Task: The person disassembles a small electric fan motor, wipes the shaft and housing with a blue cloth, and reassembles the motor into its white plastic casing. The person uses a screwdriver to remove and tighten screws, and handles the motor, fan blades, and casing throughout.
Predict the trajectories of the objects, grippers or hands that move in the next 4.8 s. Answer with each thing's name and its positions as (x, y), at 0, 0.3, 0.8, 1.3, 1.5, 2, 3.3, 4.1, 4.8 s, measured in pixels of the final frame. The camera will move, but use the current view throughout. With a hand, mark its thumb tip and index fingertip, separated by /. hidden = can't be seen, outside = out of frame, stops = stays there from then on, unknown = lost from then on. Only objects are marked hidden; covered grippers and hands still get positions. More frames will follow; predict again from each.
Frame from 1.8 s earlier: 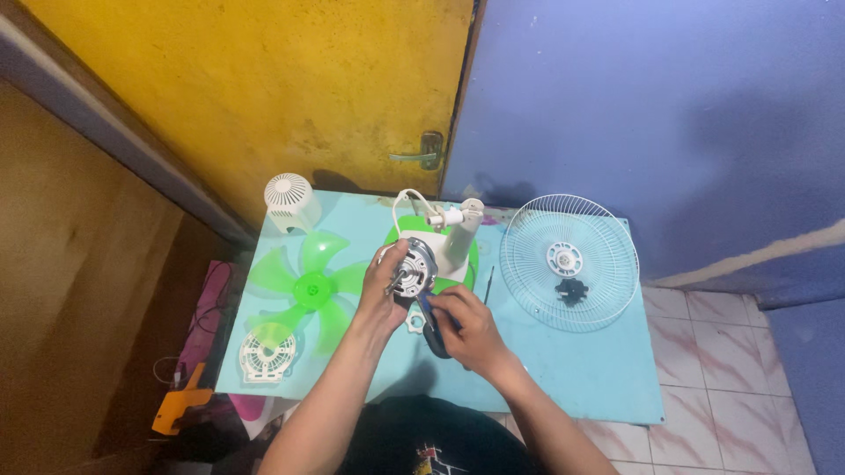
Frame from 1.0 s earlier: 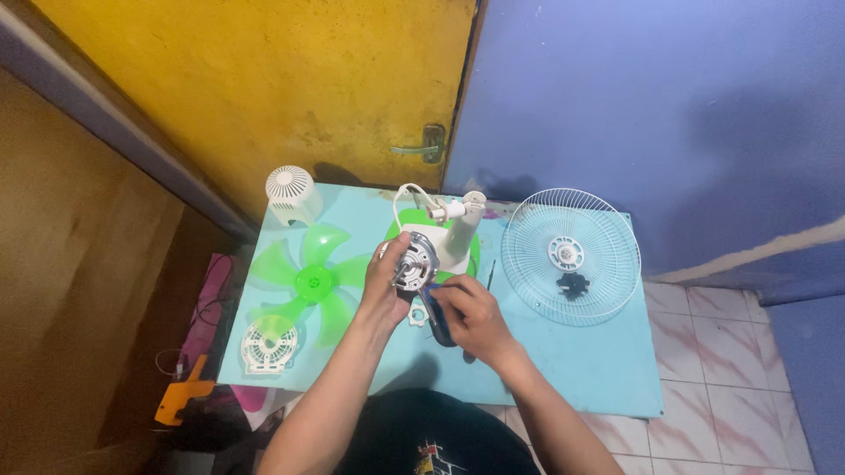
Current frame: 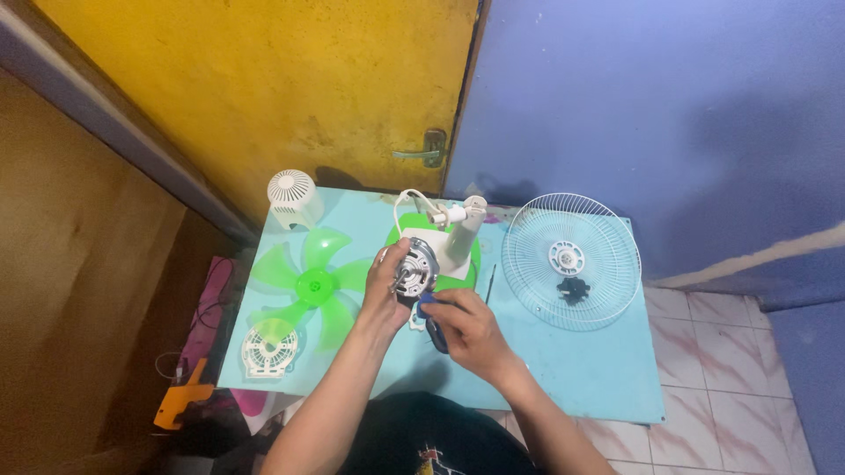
blue cloth: (433, 322) (445, 337) (438, 333) (436, 332) (439, 332) (454, 342) (445, 333) (510, 324) (502, 325)
left hand: (403, 239)/(413, 243) (390, 235)/(398, 239) (384, 231)/(401, 236) (387, 230)/(401, 236) (386, 230)/(402, 236) (383, 226)/(403, 233) (384, 228)/(401, 233) (393, 236)/(396, 236) (420, 269)/(402, 242)
right hand: (439, 320)/(428, 308) (453, 331)/(435, 322) (445, 323)/(434, 317) (451, 327)/(434, 321) (448, 322)/(436, 316) (462, 316)/(448, 307) (452, 316)/(444, 305) (508, 296)/(506, 290) (432, 306)/(427, 278)

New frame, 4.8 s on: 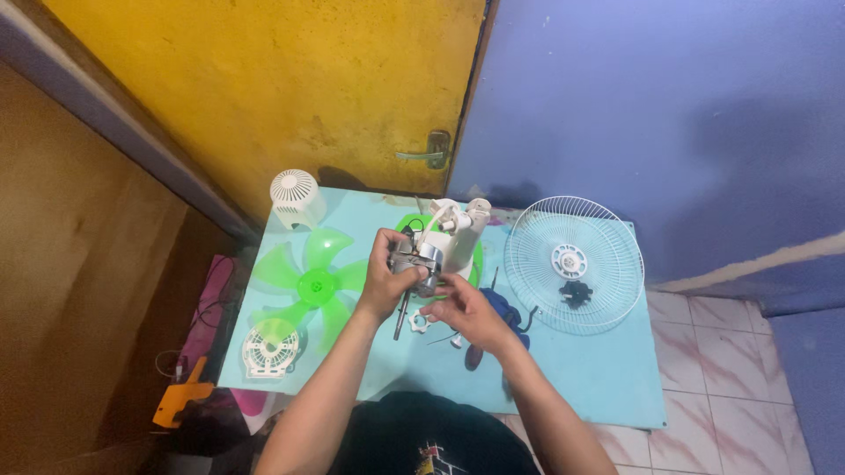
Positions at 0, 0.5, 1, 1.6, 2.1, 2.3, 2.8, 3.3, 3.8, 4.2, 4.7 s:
silver metal fan motor: (416, 264) (421, 249) (415, 240) (377, 212) (397, 198) (395, 188) (407, 186) (420, 193) (412, 190) stops
left hand: (423, 270)/(405, 243) (431, 258)/(410, 231) (428, 252)/(400, 215) (340, 204)/(376, 197) (391, 199)/(389, 187) (392, 191)/(374, 179) (424, 198)/(378, 183) (443, 207)/(390, 187) (421, 197)/(384, 184) stops
right hand: (434, 307)/(430, 279) (443, 273)/(440, 259) (454, 233)/(452, 202) (464, 225)/(478, 202) (459, 236)/(463, 206) (456, 236)/(460, 208) (456, 230)/(463, 203) (447, 227)/(459, 195) (452, 227)/(458, 210) (453, 228)/(456, 209) (451, 227)/(464, 207)

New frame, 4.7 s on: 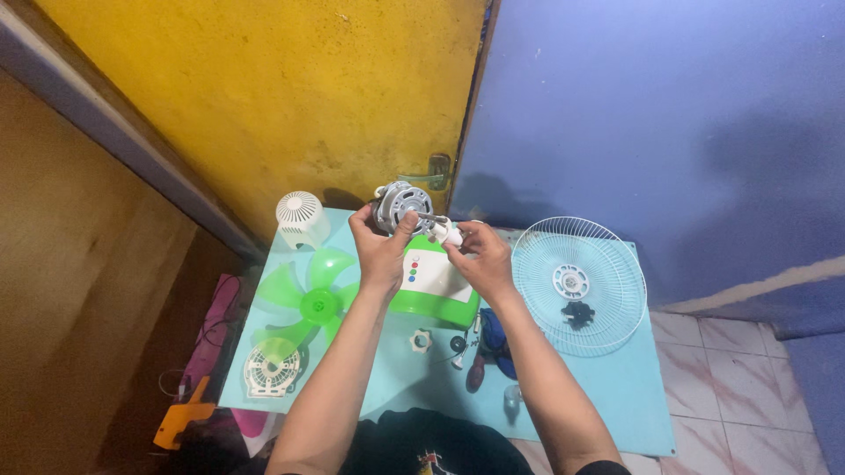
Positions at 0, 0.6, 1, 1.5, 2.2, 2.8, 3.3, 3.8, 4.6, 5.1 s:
silver metal fan motor: (404, 208) (404, 208) (405, 208) (406, 208) (408, 209) (402, 208) (389, 212) (371, 216) (391, 295) (399, 300)
left hand: (411, 215)/(379, 204) (411, 215)/(378, 203) (412, 217)/(379, 205) (413, 216)/(381, 205) (416, 217)/(383, 205) (407, 215)/(379, 207) (396, 215)/(366, 210) (361, 206)/(362, 210) (402, 305)/(387, 281) (411, 319)/(403, 289)
right hand: (446, 245)/(459, 226) (447, 245)/(457, 230) (447, 244)/(457, 230) (446, 245)/(457, 231) (448, 244)/(456, 231) (446, 245)/(457, 232) (447, 248)/(461, 230) (457, 253)/(456, 237) (463, 265)/(456, 248) (443, 267)/(447, 254)

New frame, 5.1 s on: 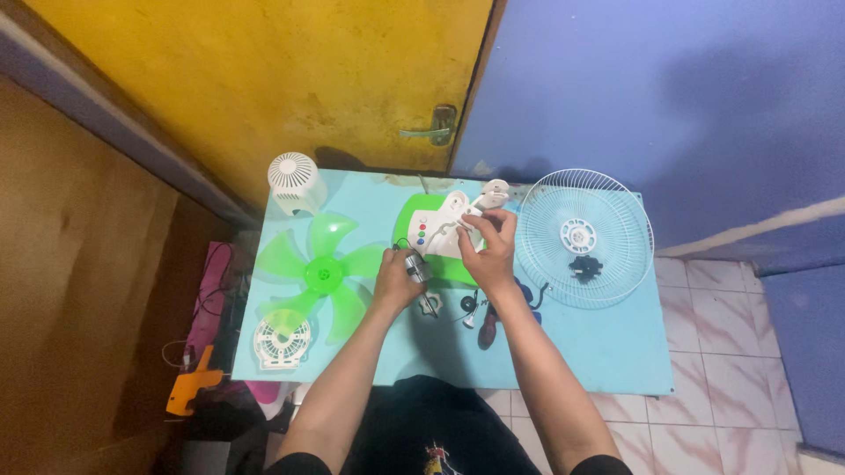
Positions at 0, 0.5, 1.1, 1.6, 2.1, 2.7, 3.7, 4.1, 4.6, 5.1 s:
silver metal fan motor: (412, 267) (411, 250) (395, 257) (391, 257) (381, 260) stops
red-handled screwdriver: (490, 319) (490, 319) (490, 319) (490, 319) (490, 319) (486, 307) (482, 295) (542, 258) (533, 253) (528, 243)
white plastic fan neck joint: (459, 210) (451, 206) (449, 209) (447, 211) (447, 214) (441, 212) stops
left hand: (424, 284)/(412, 253) (419, 267)/(409, 236) (405, 272)/(397, 241) (404, 282)/(385, 235) (449, 218)/(441, 202) (447, 216)/(435, 202) (448, 226)/(437, 194) (458, 224)/(438, 197) stops
right hand: (461, 232)/(466, 218) (454, 230)/(463, 223) (454, 233)/(459, 230) (453, 235)/(459, 232) (457, 240)/(462, 234) (497, 314)/(486, 306) (489, 300)/(487, 289) (541, 268)/(569, 250) (528, 260)/(555, 243) (525, 253)/(549, 236)

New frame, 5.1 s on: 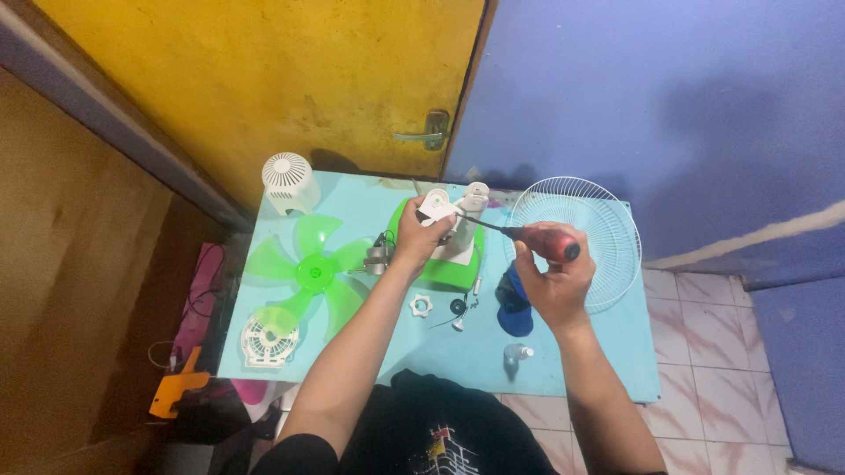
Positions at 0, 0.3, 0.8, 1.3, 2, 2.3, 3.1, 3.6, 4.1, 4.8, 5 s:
red-handled screwdriver: (520, 234) (513, 235) (507, 229) (507, 228) (504, 228) (506, 221) (512, 212) (514, 214) (519, 204) (523, 208) (522, 212)
left hand: (453, 218)/(434, 200) (453, 219)/(433, 200) (452, 219)/(431, 201) (453, 220)/(432, 200) (450, 221)/(433, 202) (441, 218)/(431, 200) (432, 215)/(430, 201) stops
right hand: (517, 246)/(540, 229) (512, 246)/(533, 229) (498, 238)/(539, 223) (511, 243)/(545, 222) (518, 241)/(533, 218) (515, 242)/(537, 220) (531, 229)/(552, 210) (509, 220)/(555, 203) (515, 213)/(540, 199) (519, 213)/(547, 205) (511, 228)/(548, 210)

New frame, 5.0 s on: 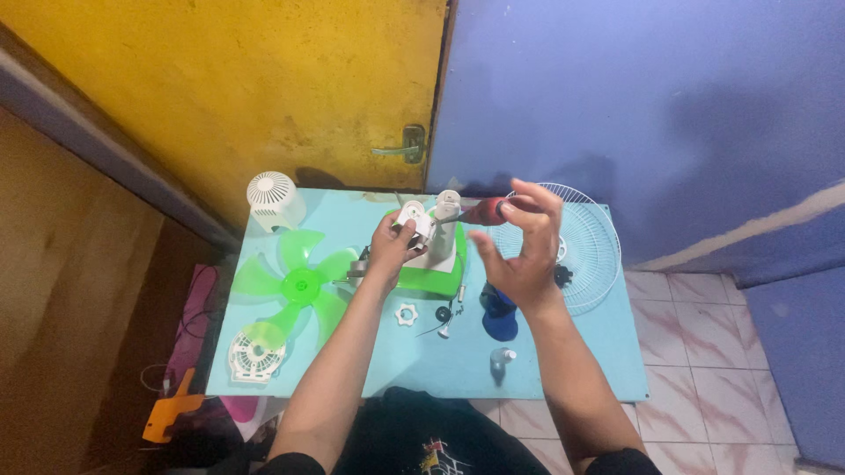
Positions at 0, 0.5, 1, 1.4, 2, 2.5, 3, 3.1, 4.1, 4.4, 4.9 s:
red-handled screwdriver: (478, 212) (473, 213) (475, 214) (476, 214) (475, 213) (480, 220) (497, 230) (505, 234) (503, 250) (497, 253) (485, 261)
white plastic fan neck joint: (416, 220) (416, 223) (417, 222) (416, 222) (415, 224) (406, 222) (406, 220) (408, 221) (416, 240) (414, 246) (404, 252)
left hand: (412, 223)/(407, 212) (414, 225)/(413, 218) (414, 223)/(414, 218) (413, 223)/(413, 217) (429, 236)/(404, 210) (428, 235)/(425, 225) (428, 233)/(424, 224) (429, 231)/(422, 222) (401, 230)/(402, 223) (396, 234)/(399, 227) (388, 242)/(392, 236)
right hand: (477, 230)/(509, 211) (480, 216)/(504, 204) (484, 221)/(513, 204) (485, 211)/(516, 193) (486, 227)/(516, 207) (488, 224)/(518, 201) (518, 220)/(539, 200) (530, 220)/(549, 202) (523, 230)/(541, 216) (515, 233)/(531, 218) (498, 241)/(511, 226)

